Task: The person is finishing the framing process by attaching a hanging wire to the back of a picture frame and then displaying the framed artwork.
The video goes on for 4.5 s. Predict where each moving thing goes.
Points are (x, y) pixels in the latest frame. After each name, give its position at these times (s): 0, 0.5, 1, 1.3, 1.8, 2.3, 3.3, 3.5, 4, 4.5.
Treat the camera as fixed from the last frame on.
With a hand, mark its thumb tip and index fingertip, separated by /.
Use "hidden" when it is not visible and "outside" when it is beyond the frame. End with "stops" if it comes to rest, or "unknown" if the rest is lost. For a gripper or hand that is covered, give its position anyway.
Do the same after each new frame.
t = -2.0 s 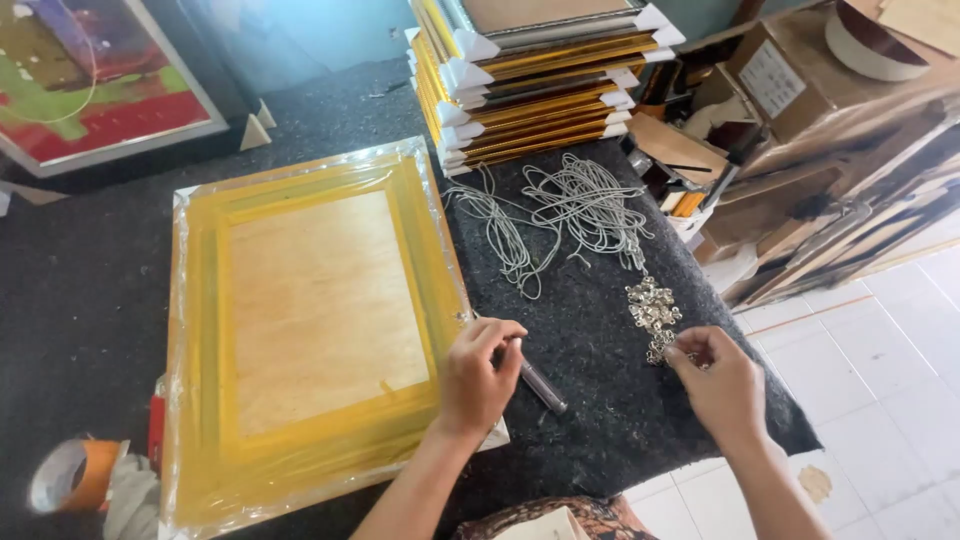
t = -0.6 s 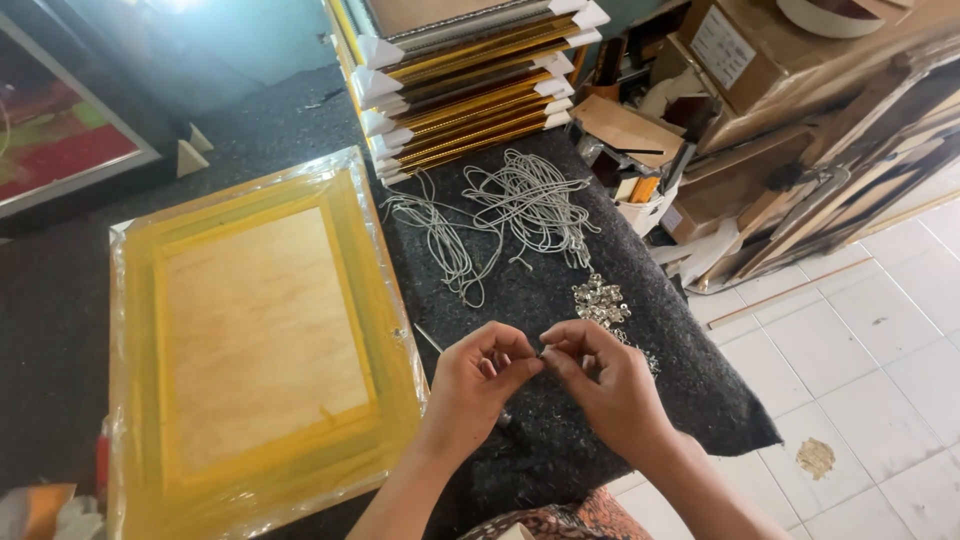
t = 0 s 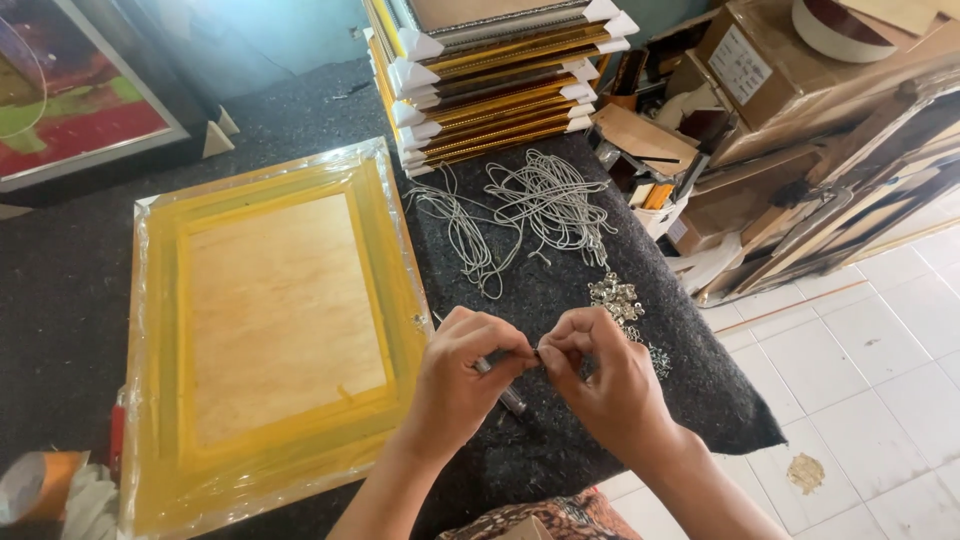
small tangled metal hangers: (535, 355) (522, 365) (515, 373) (508, 359) (508, 354) (526, 350) (637, 306) (641, 300) (626, 297) hidden
left hand: (536, 356)/(531, 359) (520, 368)/(510, 373) (508, 379)/(507, 389) (506, 366)/(491, 372) (495, 355)/(486, 379) (514, 351)/(505, 375) (623, 311)/(627, 319) (623, 306)/(627, 310) (615, 301)/(618, 306) (602, 303)/(605, 308)
right hand: (549, 353)/(558, 342) (541, 364)/(550, 335) (521, 362)/(538, 345) (527, 350)/(545, 322) (513, 372)/(508, 338) (531, 353)/(540, 342) (635, 312)/(661, 306) (638, 302)/(666, 294) (633, 299)/(654, 293) (641, 307)/(657, 298)

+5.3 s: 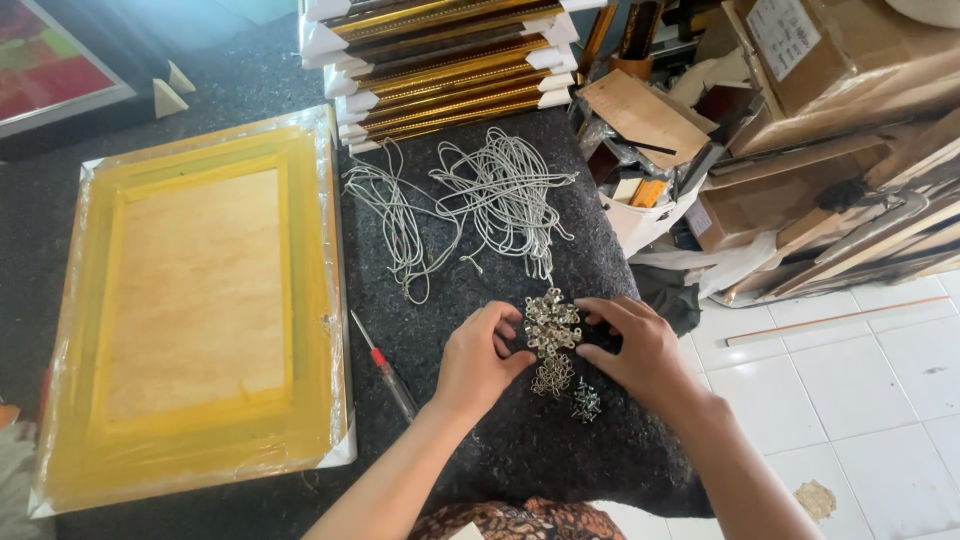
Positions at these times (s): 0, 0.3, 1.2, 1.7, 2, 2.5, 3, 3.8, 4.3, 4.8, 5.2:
tulip painting in ornate dark frame: (195, 301) (195, 301) (195, 301) (209, 299) (213, 297) (109, 332) outside (4, 50) (49, 37) (55, 39) (37, 49)
left hand: (529, 359)/(518, 324) (537, 339)/(523, 309) (219, 408)/(254, 436) (68, 462)/(27, 444) (50, 477)/(24, 450) outside outside outside outside outside outside
right hand: (576, 352)/(580, 304) (564, 335)/(568, 296) (372, 421)/(373, 409) (283, 454)/(319, 386) (291, 444)/(341, 384) (184, 493)/(275, 396) outside outside outside outside outside

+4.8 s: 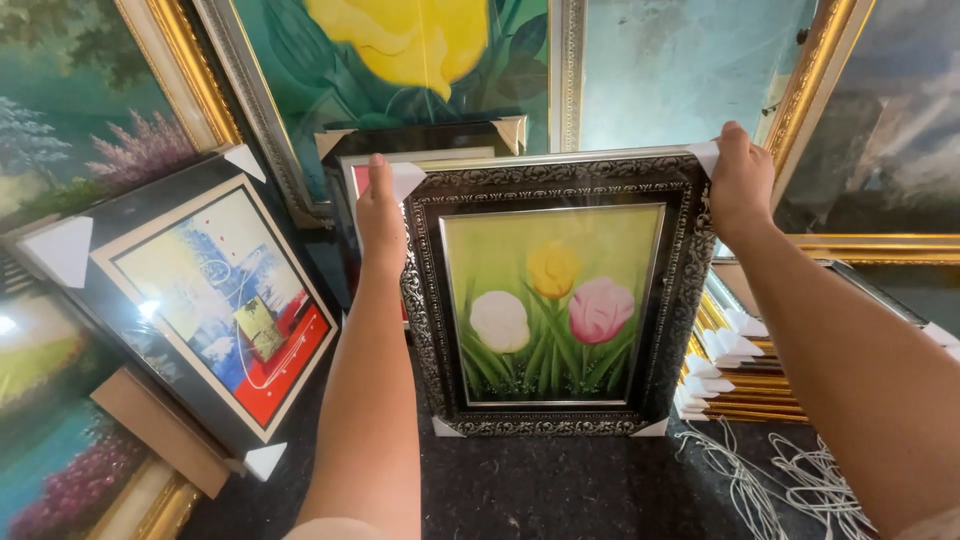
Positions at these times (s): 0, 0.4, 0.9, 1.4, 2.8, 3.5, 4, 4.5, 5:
tulip painting in ornate dark frame: (549, 305) (547, 310) (548, 313) (548, 314) (535, 284) (449, 254) (404, 231) stops
left hand: (376, 155)/(384, 168) (371, 163)/(380, 172) (366, 165)/(375, 173) (366, 167)/(375, 174) (446, 367)/(416, 366) unknown
right hand: (727, 132)/(706, 168) (732, 134)/(720, 175) (737, 137)/(719, 179) (739, 139)/(716, 181) (664, 218)/(671, 253) (553, 187)/(554, 202) (482, 181)/(487, 191) (499, 219)/(503, 196) (538, 478)/(546, 444)

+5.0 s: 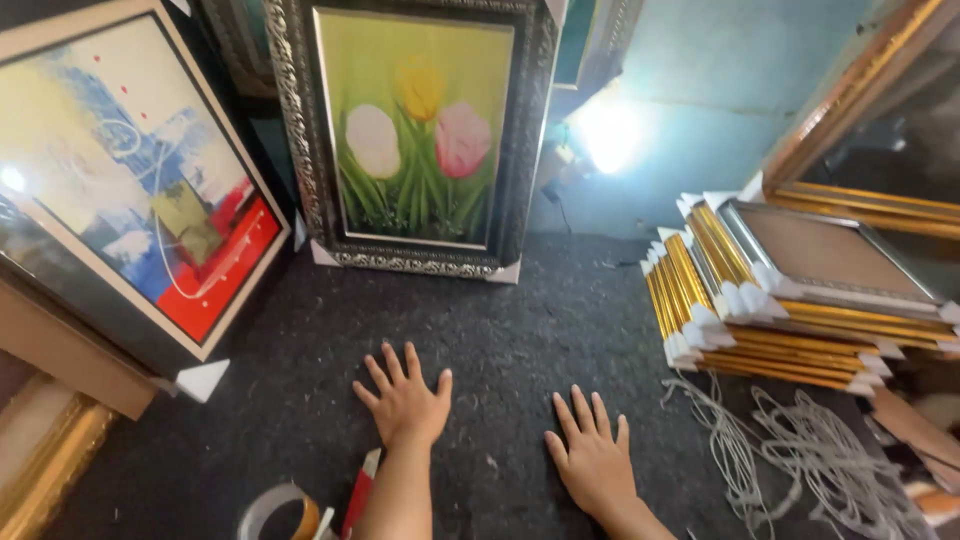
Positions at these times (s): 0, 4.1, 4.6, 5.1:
blue and red abstract painting in black frame: (135, 187) outside (40, 305) (518, 264)
left hand: (449, 372)/(406, 346) outside unknown

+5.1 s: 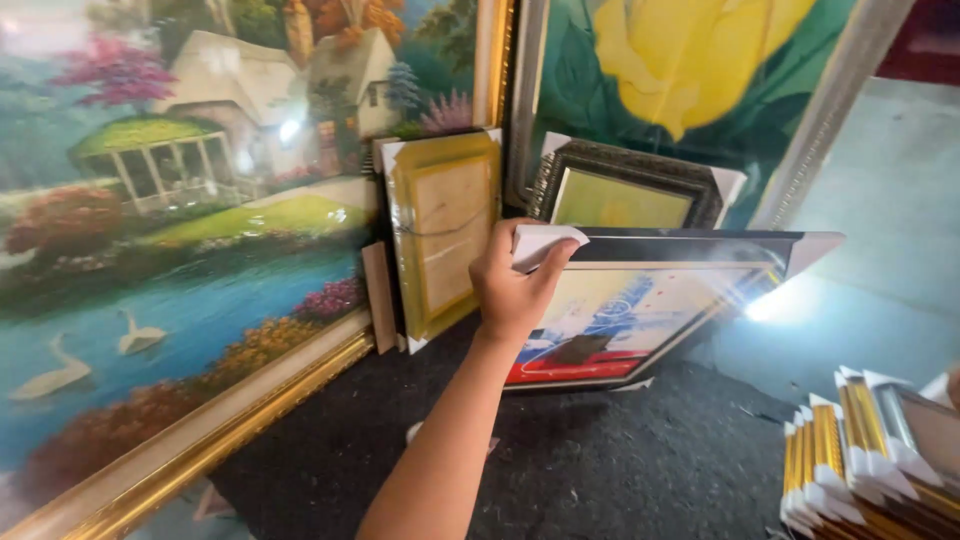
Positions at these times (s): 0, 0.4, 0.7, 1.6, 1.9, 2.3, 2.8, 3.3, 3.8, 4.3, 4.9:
blue and red abstract painting in black frame: (615, 307) (751, 499) (646, 539) outside stops
left hand: (573, 241)/(539, 232) (498, 430)/(546, 440) outside/(499, 509) outside outside outside outside outside outside outside outside
right hand: (742, 518)/(698, 500) outside outside outside outside outside stops

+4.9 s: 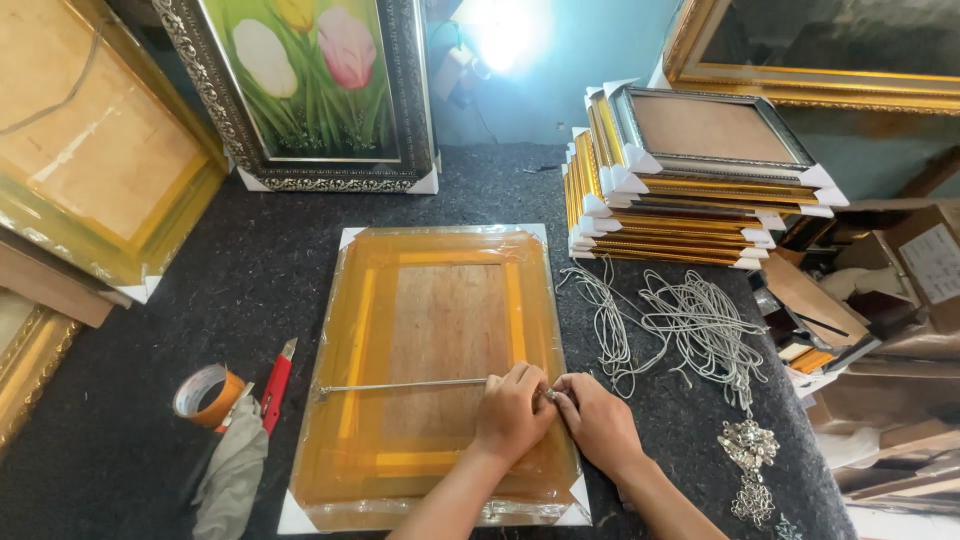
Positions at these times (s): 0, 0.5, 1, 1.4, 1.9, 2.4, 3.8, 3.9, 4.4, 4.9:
left hand: (543, 396)/(541, 395) (542, 398)/(547, 396) (538, 385)/(543, 374) (547, 393)/(548, 386) (547, 389)/(547, 391) (544, 389)/(548, 391) (558, 394)/(562, 400) (558, 395)/(562, 398) (546, 392)/(555, 395) (558, 392)/(558, 388)
right hand: (559, 395)/(557, 395) (555, 397)/(549, 393) (552, 393)/(550, 382) (565, 399)/(563, 393) (560, 393)/(563, 399) (559, 401)/(556, 387) (568, 397)/(562, 373) (569, 398)/(562, 377) (576, 397)/(573, 366) (627, 375)/(611, 385)

